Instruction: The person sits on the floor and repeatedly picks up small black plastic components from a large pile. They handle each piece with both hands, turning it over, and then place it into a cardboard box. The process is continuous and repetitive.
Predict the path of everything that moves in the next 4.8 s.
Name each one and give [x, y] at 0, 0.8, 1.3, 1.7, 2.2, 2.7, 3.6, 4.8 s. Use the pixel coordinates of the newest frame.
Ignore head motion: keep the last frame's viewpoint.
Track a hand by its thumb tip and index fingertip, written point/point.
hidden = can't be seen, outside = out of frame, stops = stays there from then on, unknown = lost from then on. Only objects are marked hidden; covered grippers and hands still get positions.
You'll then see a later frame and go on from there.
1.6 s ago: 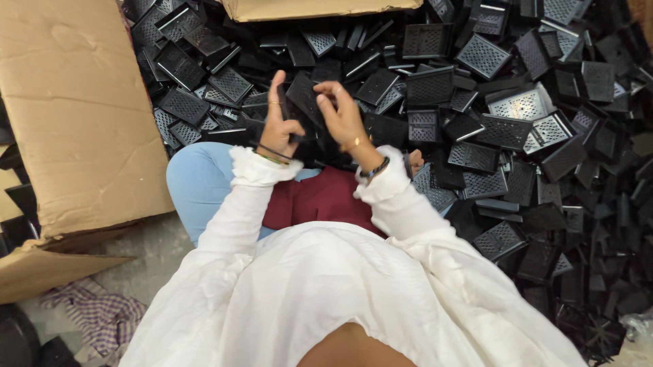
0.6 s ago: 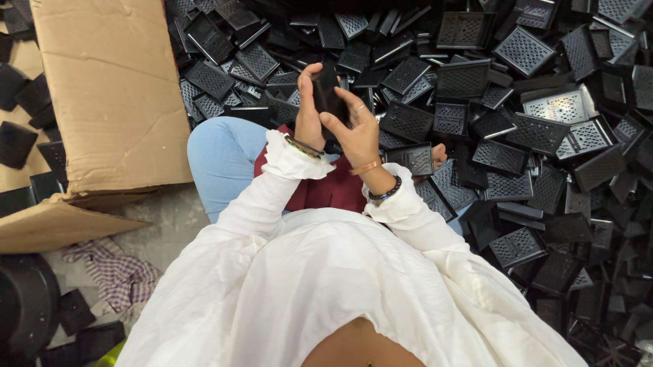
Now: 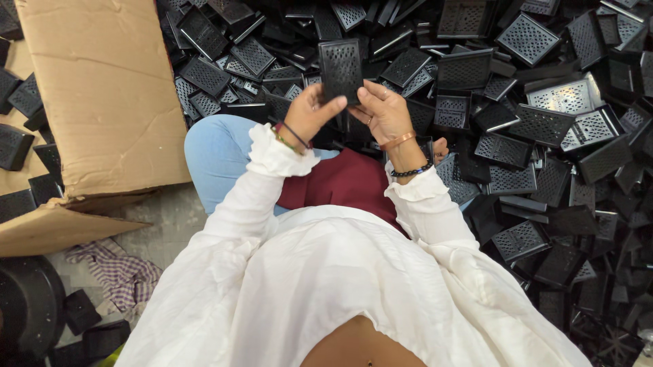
black plastic case: hidden hidden [277, 85] [240, 97] [333, 90] [326, 103] [323, 107] hidden
left hand: [336, 95]/[338, 83] [291, 54]/[281, 44] [253, 58]/[256, 54] [230, 75]/[220, 67] [334, 81]/[339, 78] [274, 60]/[320, 62] [325, 95]/[329, 90] [308, 68]/[290, 59]
right hand: [363, 91]/[355, 82] [329, 72]/[326, 49] [289, 61]/[292, 59] [288, 65]/[289, 55] [336, 92]/[347, 72] [328, 123]/[333, 93] [348, 115]/[338, 110] [366, 90]/[373, 86]

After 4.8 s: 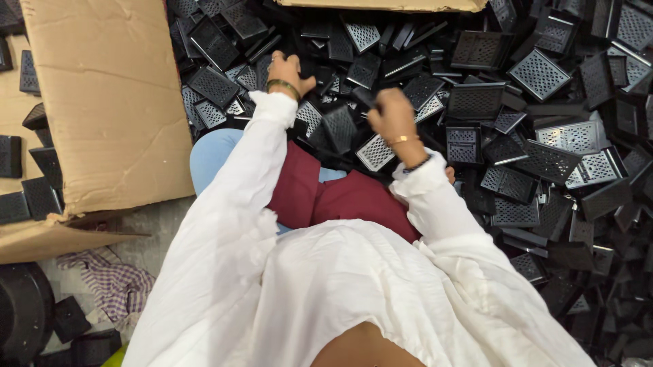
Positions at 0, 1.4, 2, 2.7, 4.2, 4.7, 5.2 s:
black plastic case: [367, 100] [332, 121] [322, 124] hidden hidden hidden hidden
black plastic case: hidden hidden hidden hidden [314, 109] [326, 108] [317, 122]
left hand: [315, 78]/[298, 68] [304, 92]/[326, 80] [321, 103]/[323, 99] [310, 67]/[308, 62] [274, 75]/[311, 72] [290, 81]/[321, 72] [319, 108]/[320, 87]
right hand: [373, 106]/[380, 103] [327, 129]/[336, 105] [333, 134]/[331, 123] [334, 87]/[359, 64] [336, 116]/[345, 93] [319, 133]/[330, 105] [340, 134]/[335, 125]

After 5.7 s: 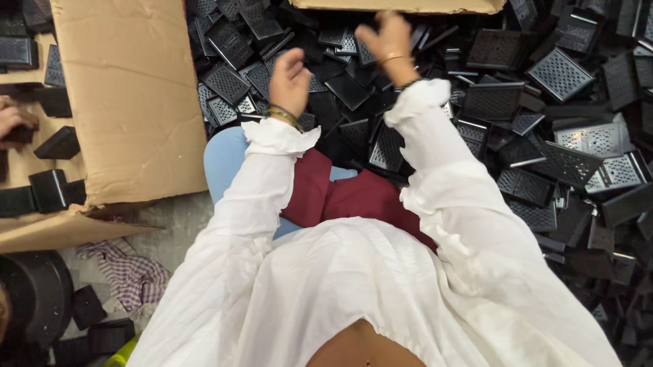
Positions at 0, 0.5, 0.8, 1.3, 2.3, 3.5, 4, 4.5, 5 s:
black plastic case: hidden [377, 76] [407, 102] [395, 113] [349, 114] hidden hidden hidden hidden
black plastic case half: hidden hidden [238, 4] [312, 72] [342, 111] hidden hidden hidden hidden
black plastic case: hidden hidden hidden hidden hidden [246, 57] [288, 79] [323, 97] [318, 97]
black plastic case half: hidden hidden hidden hidden hidden [296, 78] [333, 70] [329, 100] [324, 101]
left hand: [307, 68]/[306, 49] [332, 69]/[343, 55] [288, 25]/outside [320, 82]/[309, 53] [335, 99]/[346, 71] [246, 49]/[200, 45] [286, 74]/[266, 47] [273, 64]/[304, 45] [315, 81]/[314, 61]
right hand: [354, 24]/[377, 7] [373, 92]/[378, 64] [401, 118]/[411, 93] [384, 130]/[398, 103] [337, 137]/[352, 103] [279, 88]/[300, 57] [325, 93]/[337, 61] [321, 120]/[331, 88] [317, 128]/[324, 92]

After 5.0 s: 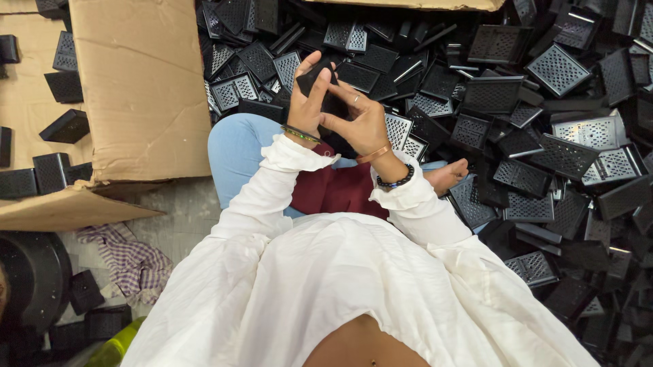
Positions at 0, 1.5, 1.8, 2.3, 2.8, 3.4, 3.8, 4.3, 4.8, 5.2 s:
black plastic case: hidden [280, 31] [336, 64] [354, 94] [348, 95] [348, 101] [339, 101] [341, 78] hidden hidden
black plastic case: hidden hidden hidden hidden hidden hidden hidden hidden [289, 16] [296, 37]
left hand: [319, 74]/[318, 55] [309, 38]/[282, 7] [345, 60]/[335, 41] [330, 67]/[353, 67] [317, 69]/[345, 59] [331, 84]/[344, 68] [341, 85]/[339, 63] [310, 65]/[320, 58] [289, 40]/outside [307, 55]/[293, 13]
right hand: [320, 120]/[327, 84] [301, 66]/[295, 58] [354, 92]/[348, 81] [348, 114]/[360, 102] [343, 111]/[355, 85] [342, 120]/[352, 92] [351, 110]/[356, 86] [370, 78]/[369, 77] [303, 95]/[277, 67] [342, 98]/[340, 91]

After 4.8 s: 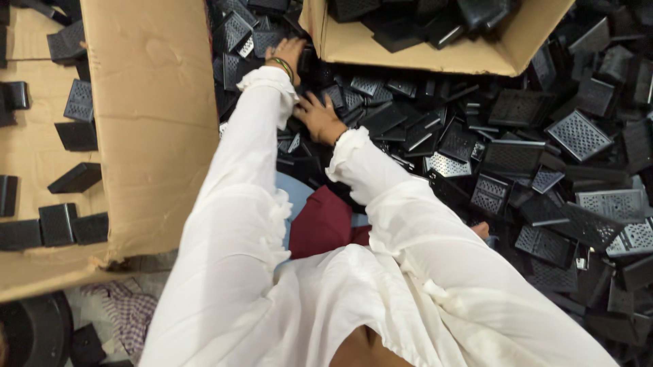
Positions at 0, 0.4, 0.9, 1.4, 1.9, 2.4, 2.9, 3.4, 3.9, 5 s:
black plastic case: [301, 56] [307, 77] [340, 139] [358, 146] [348, 143] hidden hidden hidden hidden hidden
black plastic case: hidden hidden hidden hidden hidden hidden [278, 64] [333, 131] [349, 135] [344, 162]
left hand: [300, 79]/[307, 30] [318, 94]/[305, 55] [312, 110]/[343, 101] [331, 118]/[358, 106] [346, 132]/[346, 114] [282, 46]/[274, 36] [303, 83]/[289, 65] [336, 138]/[331, 99] [318, 113]/[342, 98] [345, 144]/[343, 137]
right hand: [313, 133]/[288, 106] [353, 139]/[351, 131] [353, 145]/[362, 123] [354, 161]/[367, 129] [366, 159]/[361, 146] [382, 72]/[382, 63] [339, 130]/[339, 109] [359, 128]/[365, 113] [350, 157]/[359, 131] [361, 169]/[356, 160]

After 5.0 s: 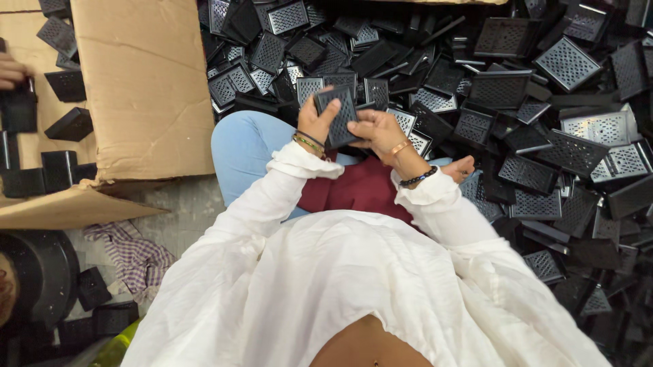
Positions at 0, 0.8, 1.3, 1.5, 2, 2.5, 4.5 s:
black plastic case: hidden hidden [237, 101] [262, 108] [283, 151] [302, 129] hidden
left hand: [337, 98]/[335, 91] [282, 48]/[276, 50] [220, 79]/[214, 69] [244, 76]/[257, 80] [278, 124]/[279, 120] [296, 92]/[301, 91] [332, 81]/[324, 66]
right hand: [353, 121]/[348, 114] [312, 56]/[313, 44] [265, 85]/[271, 25] [289, 77]/[296, 63] [275, 101]/[259, 59] [342, 55]/[341, 41] [395, 21]/[410, 12]

